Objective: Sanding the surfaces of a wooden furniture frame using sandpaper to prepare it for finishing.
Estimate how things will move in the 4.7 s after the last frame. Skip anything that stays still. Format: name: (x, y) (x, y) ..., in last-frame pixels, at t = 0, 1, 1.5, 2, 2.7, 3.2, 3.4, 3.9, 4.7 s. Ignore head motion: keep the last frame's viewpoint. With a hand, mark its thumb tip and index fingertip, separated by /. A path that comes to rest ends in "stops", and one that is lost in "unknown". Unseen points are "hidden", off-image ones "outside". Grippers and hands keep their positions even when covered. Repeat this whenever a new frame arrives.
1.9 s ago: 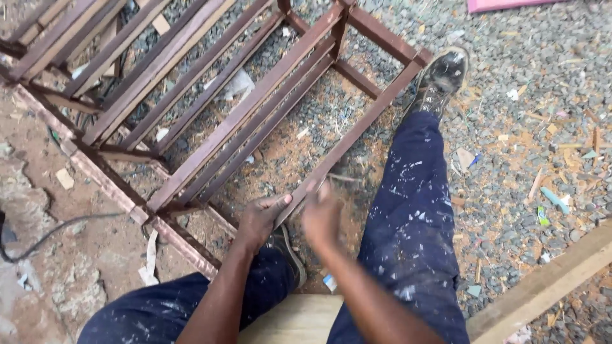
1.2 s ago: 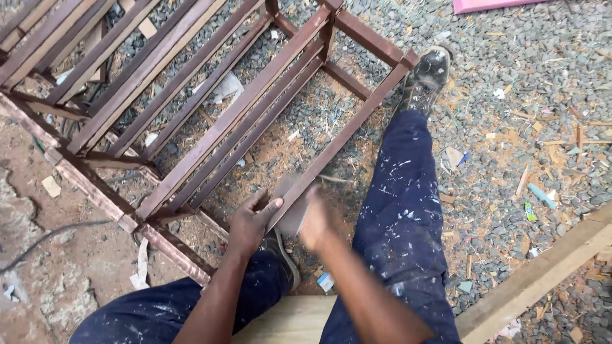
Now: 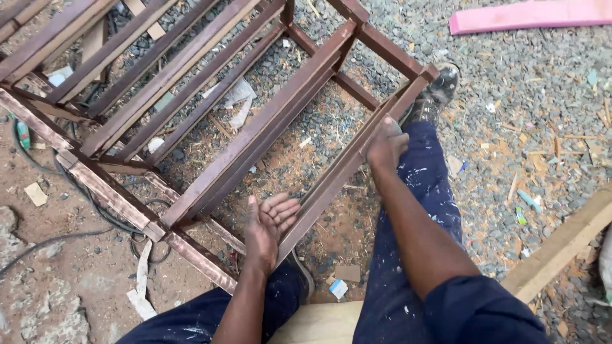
brown slatted wooden rack frame: (191, 115) (189, 100) (179, 107) (195, 92) (179, 104) (115, 118) (120, 126) (126, 171) (63, 279)
folded sandpaper sheet: (384, 134) (315, 194) (302, 194) (294, 213) (305, 198) (322, 154) (302, 160) (342, 187) (325, 296)
left hand: (247, 198)/(287, 192) (294, 219)/(286, 210) (281, 226)/(277, 220) (258, 238)/(261, 232) (251, 199)/(253, 201) (206, 211)/(200, 207) (184, 227)/(190, 218) (173, 287)/(167, 279) outside/(154, 325)
right hand: (385, 120)/(403, 137) (325, 180)/(327, 177) (309, 177)/(313, 173) (301, 197)/(304, 191) (315, 182)/(307, 172) (345, 139)/(333, 126) (329, 140)/(314, 118) (380, 166)/(349, 137) (364, 271)/(334, 258)

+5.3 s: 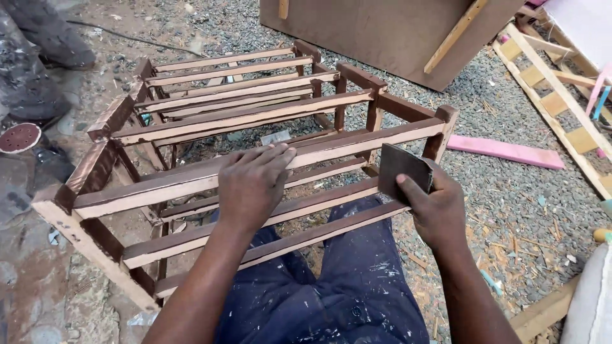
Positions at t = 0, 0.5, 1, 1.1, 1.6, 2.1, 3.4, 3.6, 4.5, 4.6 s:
folded sandpaper sheet: (404, 174) (314, 166) (394, 143) (355, 160) (309, 165) (367, 157) (260, 182) (322, 171) (312, 168) (264, 178)
left hand: (284, 168)/(292, 154) (269, 191)/(252, 159) (267, 192)/(253, 170) (269, 191)/(258, 168) (266, 194)/(269, 169) (226, 198)/(201, 178) (226, 195)/(199, 182) (224, 196)/(198, 182) (227, 199)/(190, 167) (225, 197)/(186, 165)
right hand: (398, 180)/(404, 171) (299, 190)/(299, 153) (410, 155)/(386, 134) (368, 169)/(342, 151) (319, 180)/(290, 153) (372, 170)/(352, 146) (277, 185)/(249, 176) (336, 177)/(309, 159) (299, 171)/(289, 161) (242, 189)/(229, 174)

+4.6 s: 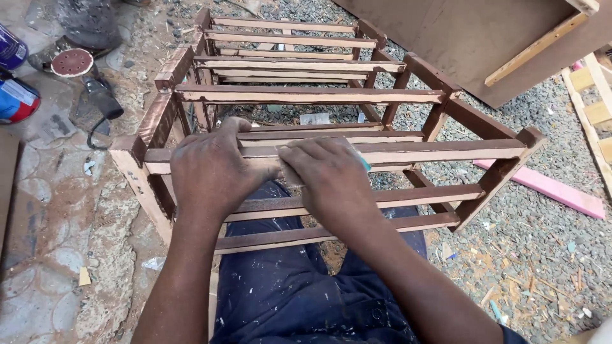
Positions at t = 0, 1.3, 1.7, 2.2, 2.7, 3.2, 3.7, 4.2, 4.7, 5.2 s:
brown slatted wooden rack frame: (311, 113) (305, 108) (310, 108) (303, 112) (296, 113) (311, 111) (325, 116) (328, 117) (333, 113) (348, 113)
folded sandpaper sheet: (325, 161) (357, 157) (315, 158) (419, 143) (416, 143) (326, 130) (398, 157) (424, 167) (413, 168) (354, 167)
left hand: (276, 171)/(240, 128) (272, 169)/(240, 147) (275, 170)/(235, 145) (270, 165)/(235, 142) (269, 168)/(231, 133) (274, 165)/(242, 144) (336, 134)/(312, 151) (329, 151)/(308, 170) (325, 144)/(319, 149) (290, 184)/(262, 162)
right hand: (299, 168)/(288, 148) (349, 157)/(337, 147) (307, 163)/(288, 148) (418, 160)/(396, 132) (392, 121)/(403, 141) (312, 130)/(326, 145) (378, 184)/(375, 136) (419, 192)/(403, 149) (394, 194)/(391, 147) (348, 188)/(328, 151)

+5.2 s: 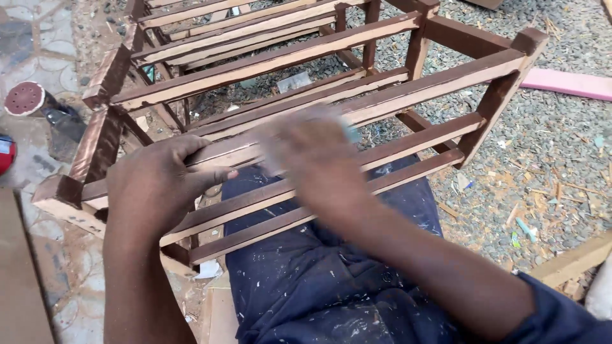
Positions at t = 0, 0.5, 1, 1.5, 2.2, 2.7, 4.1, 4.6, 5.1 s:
brown slatted wooden rack frame: (277, 78) (267, 86) (253, 85) (252, 87) (278, 78) (282, 78) (271, 84) (263, 87) (260, 80)
folded sandpaper sheet: (301, 139) (332, 126) (305, 129) (419, 110) (403, 145) (431, 142) (307, 148) (335, 136) (366, 109)
left hand: (235, 178)/(201, 163) (221, 180)/(191, 146) (246, 159)/(219, 142) (268, 140)/(289, 113) (389, 83)/(400, 69) (417, 89)/(419, 78) (296, 18)/(346, 75) (287, 13)/(333, 70) outside/(275, 35)
right hand: (303, 163)/(266, 129) (348, 142)/(295, 111) (268, 107)/(280, 120) (466, 81)/(447, 90) (426, 141)/(423, 131) (449, 129)/(448, 125) (301, 176)/(273, 149) (314, 165)/(299, 126) (350, 143)/(330, 90)

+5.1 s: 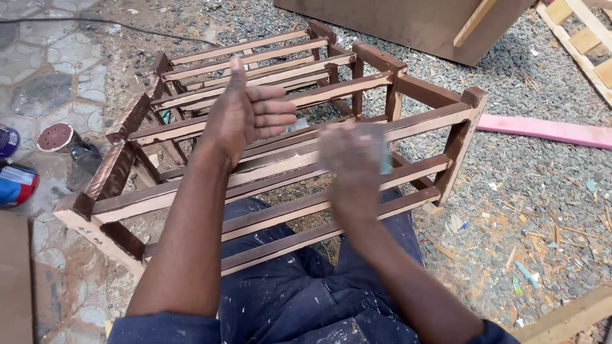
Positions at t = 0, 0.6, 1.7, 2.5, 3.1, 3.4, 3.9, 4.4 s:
brown slatted wooden rack frame: (268, 122) (273, 118) (274, 117) (279, 125) (276, 124) (283, 121) stops
folded sandpaper sheet: (356, 150) (279, 169) (330, 182) (448, 157) (391, 153) (312, 175) (319, 174) (375, 148)
left hand: (229, 63)/(284, 89) (303, 135)/(298, 149) (303, 158)/(309, 144) (300, 149)/(308, 149) (259, 97)/(296, 127) (252, 96)/(290, 123) (280, 120)/(300, 129) (340, 114)/(345, 117)
right hand: (342, 178)/(325, 133) (343, 169)/(338, 130) (337, 173)/(348, 172) (451, 159)/(448, 151) (363, 157)/(400, 137) (298, 198)/(306, 163) (320, 196)/(312, 163) (359, 165)/(379, 138)

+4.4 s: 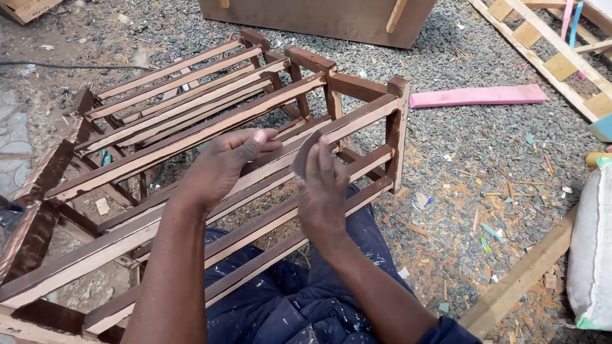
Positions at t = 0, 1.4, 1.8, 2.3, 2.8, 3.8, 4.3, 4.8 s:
brown slatted wooden rack frame: (206, 148) (193, 159) (187, 167) (187, 176) (186, 180) (188, 175) (186, 173) (181, 181)
folded sandpaper sheet: (311, 156) (344, 125) (351, 116) (332, 130) (291, 153) (300, 167) (269, 180) (295, 166)
left hand: (261, 134)/(272, 133) (265, 130)/(271, 136) (257, 128)/(265, 146) (251, 125)/(259, 140) (246, 123)/(243, 155) (232, 127)/(254, 127) (204, 120)/(246, 132) (237, 121)/(252, 150)
right hand: (299, 176)/(314, 145) (360, 121)/(336, 121) (362, 117)/(349, 111) (341, 127)/(336, 132) (317, 148)/(277, 155) (293, 180)/(278, 167) (252, 190)/(240, 182) (280, 179)/(269, 158)

